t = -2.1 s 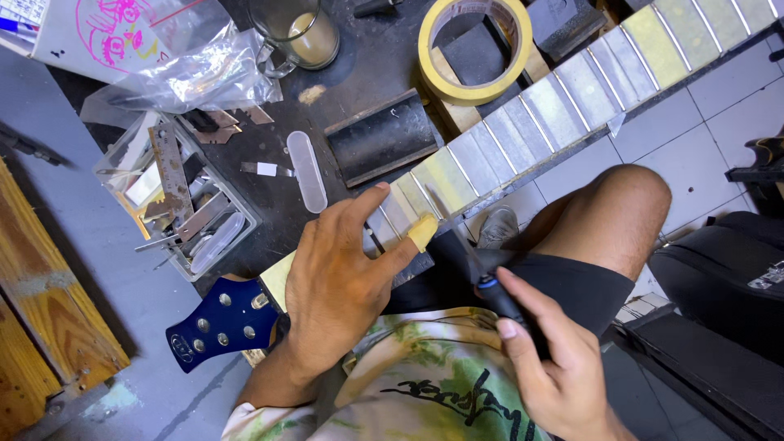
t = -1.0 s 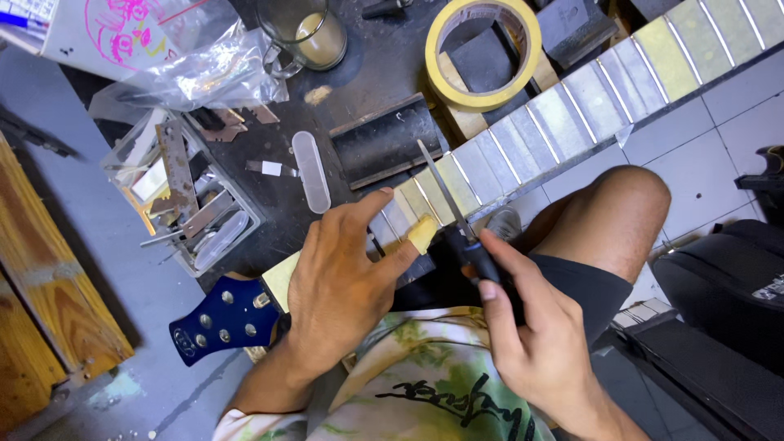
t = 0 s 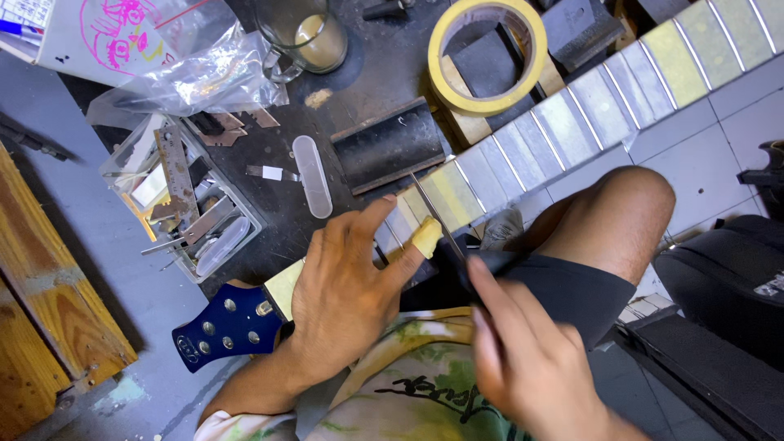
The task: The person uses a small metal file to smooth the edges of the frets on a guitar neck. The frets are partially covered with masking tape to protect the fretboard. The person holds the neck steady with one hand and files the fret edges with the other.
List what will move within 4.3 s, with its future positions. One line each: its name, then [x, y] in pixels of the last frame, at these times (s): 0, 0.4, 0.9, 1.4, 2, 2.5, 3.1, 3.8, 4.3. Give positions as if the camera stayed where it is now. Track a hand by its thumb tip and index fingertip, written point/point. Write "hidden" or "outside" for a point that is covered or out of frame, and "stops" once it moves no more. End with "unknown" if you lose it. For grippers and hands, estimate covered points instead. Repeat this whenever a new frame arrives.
small metal file with black and blue handle: [453, 247] [474, 289] [473, 284] [488, 295] [465, 267] [450, 239] [480, 271] [486, 270] [489, 282]
left hand: [402, 252]/[423, 229] [402, 258]/[422, 233] [415, 266]/[426, 246] [410, 264]/[423, 251] [408, 259]/[425, 240] [410, 258]/[430, 237] [403, 257]/[424, 245] [392, 255]/[416, 251] [400, 255]/[413, 253]
right hand: [483, 315]/[478, 266] [504, 334]/[499, 286] [496, 334]/[488, 285] [508, 339]/[500, 293] [493, 320]/[483, 282] [479, 315]/[471, 262] [498, 323]/[496, 272] [506, 334]/[507, 276] [507, 342]/[510, 288]

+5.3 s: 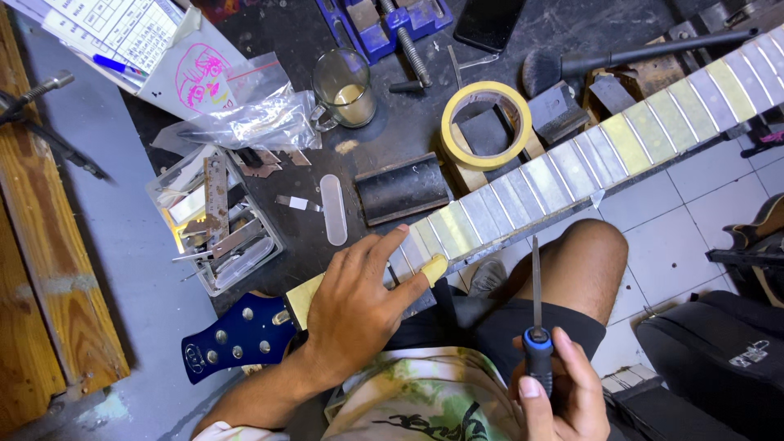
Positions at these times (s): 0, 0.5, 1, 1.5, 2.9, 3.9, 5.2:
small metal file with black and blue handle: [537, 322] [595, 370] [520, 325] [491, 309] [485, 334] [479, 318] [482, 308]
left hand: [412, 272]/[418, 274] [416, 277]/[422, 274] [415, 273]/[421, 274] [411, 276]/[422, 275] [409, 283]/[426, 271] [409, 274]/[434, 257] [422, 285]/[425, 273]
right hand: [523, 374]/[556, 329] [568, 412]/[600, 375] [514, 374]/[542, 334] [503, 364]/[516, 321] [503, 382]/[502, 342] [501, 359]/[491, 314] [501, 360]/[503, 309]

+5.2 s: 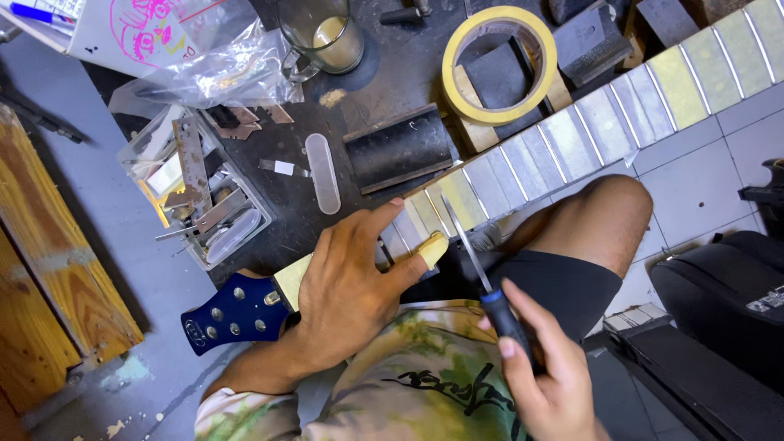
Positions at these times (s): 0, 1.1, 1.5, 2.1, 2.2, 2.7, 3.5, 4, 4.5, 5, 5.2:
small metal file with black and blue handle: [485, 284] [472, 285] [481, 295] [491, 303] [481, 289] [490, 313] [450, 240] [459, 251] [458, 253] [474, 272] [482, 294]
left hand: [418, 265]/[421, 253] [416, 261]/[425, 250] [408, 260]/[426, 246] [397, 260]/[436, 241] [399, 258]/[431, 242] [405, 258]/[432, 239] [402, 257]/[422, 238] [403, 253]/[422, 240] [400, 262]/[420, 241] [394, 259]/[425, 239] [412, 257]/[429, 238]
right hand: [504, 341]/[509, 285] [494, 333]/[489, 288] [503, 345]/[500, 296] [511, 349]/[505, 298] [506, 334]/[502, 279] [507, 364]/[507, 311] [472, 309]/[473, 250] [479, 315]/[481, 256] [480, 322]/[480, 263] [495, 329]/[494, 271] [501, 337]/[498, 282]

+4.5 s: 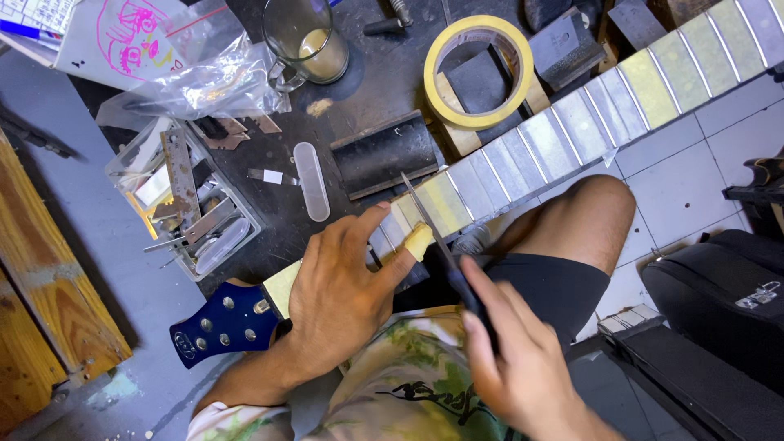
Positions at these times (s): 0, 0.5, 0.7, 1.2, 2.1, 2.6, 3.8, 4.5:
small metal file with black and blue handle: [446, 255] [462, 273] [470, 295] [451, 268] [459, 300] [454, 269] [462, 282] [463, 285]
left hand: [389, 266]/[408, 244] [383, 263]/[413, 242] [401, 260]/[416, 241] [406, 263]/[419, 245] [392, 257]/[396, 260] [392, 257]/[420, 238] [393, 256]/[414, 245] [389, 254]/[420, 239]
right hand: [469, 323]/[467, 265] [483, 329]/[482, 272] [490, 337]/[486, 283] [474, 322]/[472, 269] [485, 356]/[475, 316] [474, 341]/[456, 289] [475, 333]/[467, 294] [476, 336]/[468, 295]

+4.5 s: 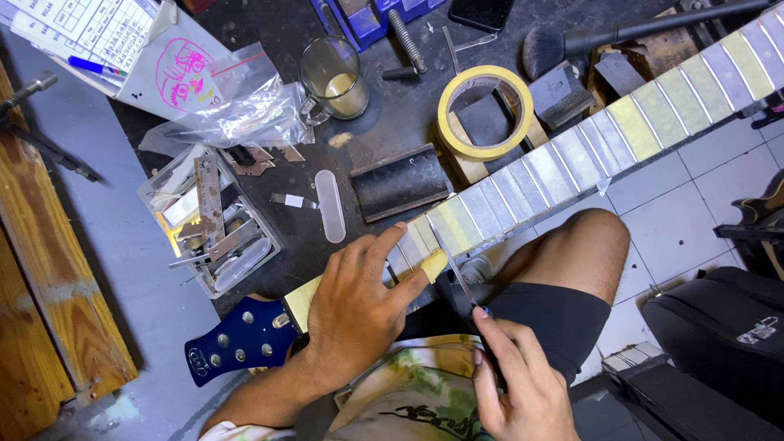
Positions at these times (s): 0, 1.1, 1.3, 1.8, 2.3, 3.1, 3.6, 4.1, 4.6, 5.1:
left hand: [404, 272]/[434, 257] [408, 277]/[431, 259] [409, 275]/[425, 263] [405, 277]/[428, 262] [412, 278]/[426, 264] [408, 275]/[425, 264] [405, 272]/[420, 266] [408, 275]/[424, 263] [411, 275]/[423, 263] [408, 276]/[429, 257]

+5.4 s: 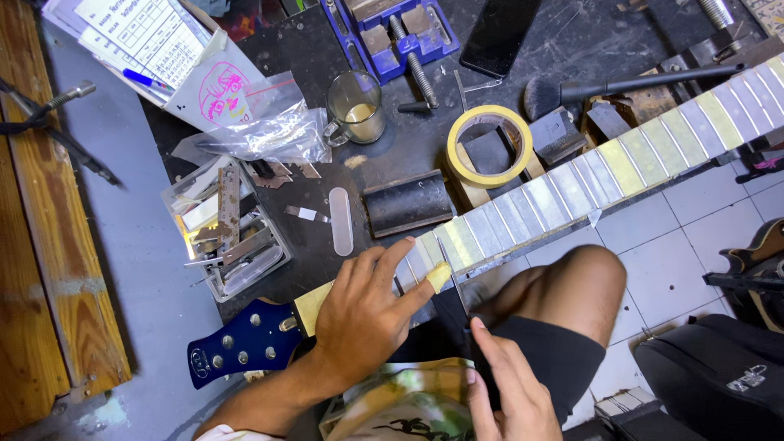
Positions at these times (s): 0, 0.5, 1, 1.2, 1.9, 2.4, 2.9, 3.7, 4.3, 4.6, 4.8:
small metal file with black and blue handle: [469, 316] [471, 319] [472, 321] [470, 324] [474, 326] [484, 343] [489, 353] [456, 286] [463, 311] [475, 327] [487, 347]
right hand: [476, 371]/[472, 322] [477, 373]/[474, 320] [478, 379]/[481, 325] [479, 381]/[480, 327] [485, 380]/[482, 328] [497, 398]/[493, 355] [498, 400]/[484, 359] [470, 349]/[469, 301] [474, 363]/[469, 316] [489, 375]/[476, 335] [496, 398]/[481, 360]

